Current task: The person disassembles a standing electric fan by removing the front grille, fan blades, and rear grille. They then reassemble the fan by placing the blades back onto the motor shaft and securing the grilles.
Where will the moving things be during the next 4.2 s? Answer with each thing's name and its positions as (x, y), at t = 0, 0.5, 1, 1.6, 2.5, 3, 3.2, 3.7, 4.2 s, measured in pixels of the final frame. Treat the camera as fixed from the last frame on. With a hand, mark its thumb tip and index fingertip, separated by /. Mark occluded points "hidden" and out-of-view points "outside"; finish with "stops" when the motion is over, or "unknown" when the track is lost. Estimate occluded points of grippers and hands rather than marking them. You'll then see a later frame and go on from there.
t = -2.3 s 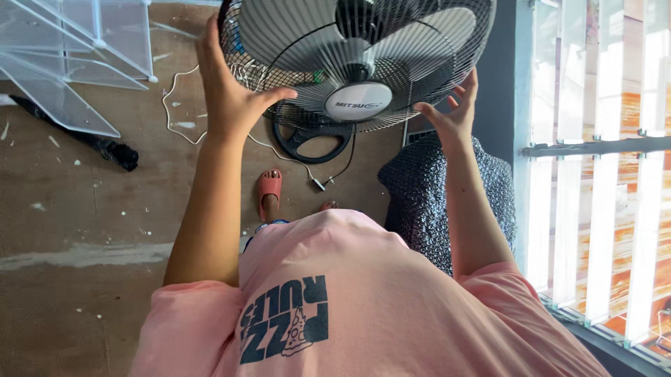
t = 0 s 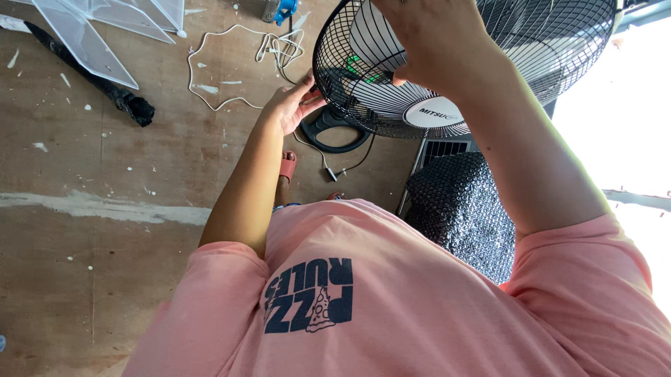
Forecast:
front wire fan grille with logo badge: (451, 73) (446, 75) (450, 81) (428, 78) (436, 101) (505, 182) (530, 217) (522, 282) (498, 280)
left hand: (310, 75)/(320, 79) (332, 106)/(313, 74) (360, 106)/(320, 65) (360, 104)/(313, 62) (369, 135)/(330, 100) (415, 164)/(408, 135) (443, 158)/(453, 150) (503, 217)/(525, 198) (512, 221)/(539, 211)

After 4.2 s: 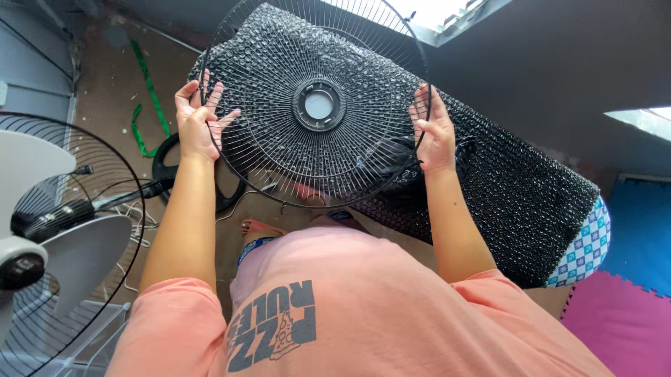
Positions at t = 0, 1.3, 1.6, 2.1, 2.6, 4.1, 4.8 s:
front wire fan grille with logo badge: (318, 103) (306, 80) stops
black blade retaining cap: (20, 270) (20, 270) (20, 270) (20, 270) outside (14, 205) outside
left hand: (213, 116)/(197, 82) (174, 146)/(157, 116) (121, 204)/(98, 182) (30, 302)/outside outside outside outside
right hand: (421, 124)/(429, 86) (358, 77)/(373, 30) (220, 92)/(216, 42) (45, 199)/(25, 175) outside/(10, 223) outside/(18, 229) (4, 225)/outside

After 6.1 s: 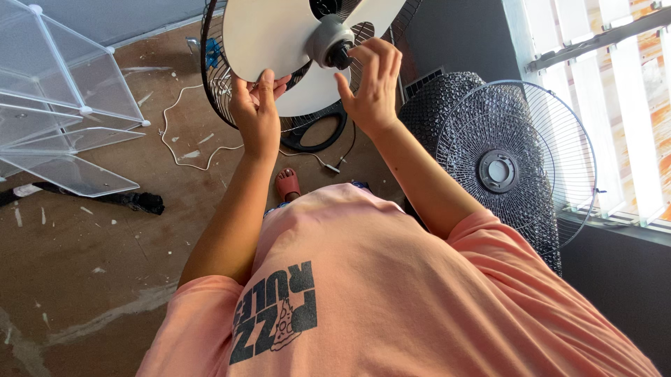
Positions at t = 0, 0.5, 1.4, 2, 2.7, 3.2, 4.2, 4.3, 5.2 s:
black blade retaining cap: (339, 55) (338, 54) (339, 56) (336, 54) (347, 67) (355, 74) (504, 181) stops
left hand: (269, 72)/(264, 60) (269, 72)/(264, 61) (268, 74)/(262, 62) (267, 72)/(262, 61) (267, 72)/(260, 60) (272, 96)/(259, 91) (475, 171)/(491, 166) (474, 175)/(491, 171) (469, 172)/(490, 165)
right hand: (336, 75)/(357, 50) (336, 66)/(356, 54) (334, 66)/(364, 42) (345, 52)/(345, 68) (365, 57)/(348, 83) (372, 65)/(356, 90) (486, 185)/(506, 174) (483, 188)/(503, 177) (485, 184)/(507, 167)

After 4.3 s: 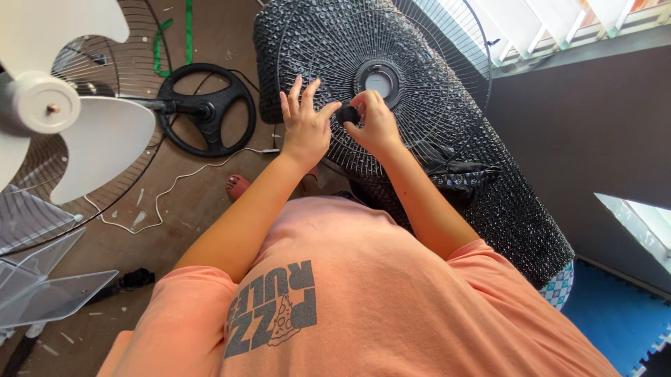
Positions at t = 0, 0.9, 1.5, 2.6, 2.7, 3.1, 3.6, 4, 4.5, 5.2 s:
gray three-blade fan propeller: (45, 104) (45, 104) (45, 104) (42, 105) (44, 105) (46, 109) (57, 112) (62, 111) (81, 109) (93, 118)
left hand: (326, 121)/(338, 107) (320, 121)/(334, 102) (176, 141)/(168, 116) (74, 145)/(48, 134) (77, 142)/(54, 131) (70, 146)/(56, 131) (60, 154)/(72, 138) (57, 153)/(75, 137) (85, 156)/(38, 136) (101, 157)/(90, 145)
right hand: (347, 126)/(356, 105) (344, 122)/(354, 92) (205, 109)/(194, 71) (70, 113)/(60, 84) (71, 115)/(61, 84) (69, 115)/(64, 91) (78, 116)/(79, 93) (90, 121)/(81, 93) (103, 124)/(94, 95) (114, 134)/(108, 105)

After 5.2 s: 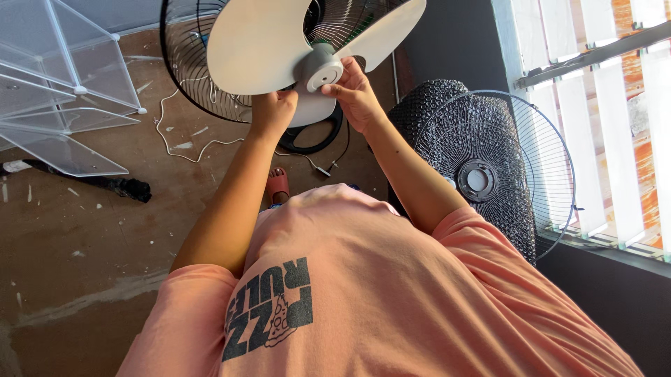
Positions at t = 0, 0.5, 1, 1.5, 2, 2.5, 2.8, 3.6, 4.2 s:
gray three-blade fan propeller: (323, 69) (370, 78) (510, 122) (568, 215) (536, 215) (521, 213) (521, 213) (516, 198) (516, 198)
left hand: (289, 93)/(288, 80) (332, 103)/(330, 76) (444, 111)/(436, 80) (519, 157)/(519, 123) (504, 165)/(491, 141) (496, 165)/(476, 143) (499, 168)/(476, 144) (498, 162)/(504, 121) (366, 115)/(368, 75)
right hand: (324, 88)/(335, 68) (372, 100)/(383, 79) (503, 144)/(517, 131) (564, 227)/(560, 221) (539, 226)/(529, 225) (525, 223)/(518, 225) (527, 222)/(520, 226) (551, 180)/(564, 181) (416, 73)/(424, 68)

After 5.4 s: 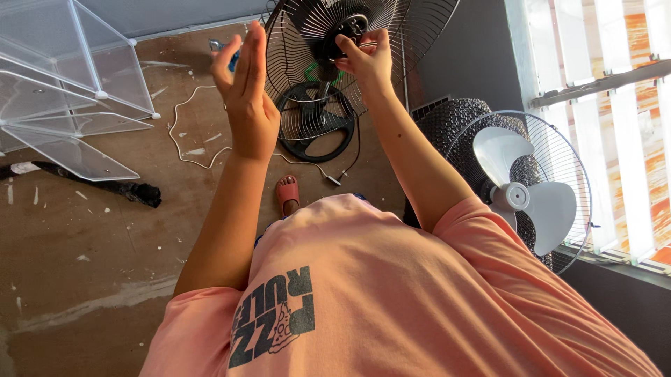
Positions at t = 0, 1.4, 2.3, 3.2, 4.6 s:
left hand: (255, 76)/(260, 34) (252, 83)/(255, 40) (248, 81)/(251, 42) (246, 84)/(249, 42) (240, 81)/(245, 36)
right hand: (341, 37)/(361, 37) (372, 44)/(360, 43) (362, 58)/(347, 67) (341, 62)/(343, 49) (369, 53)/(353, 65)

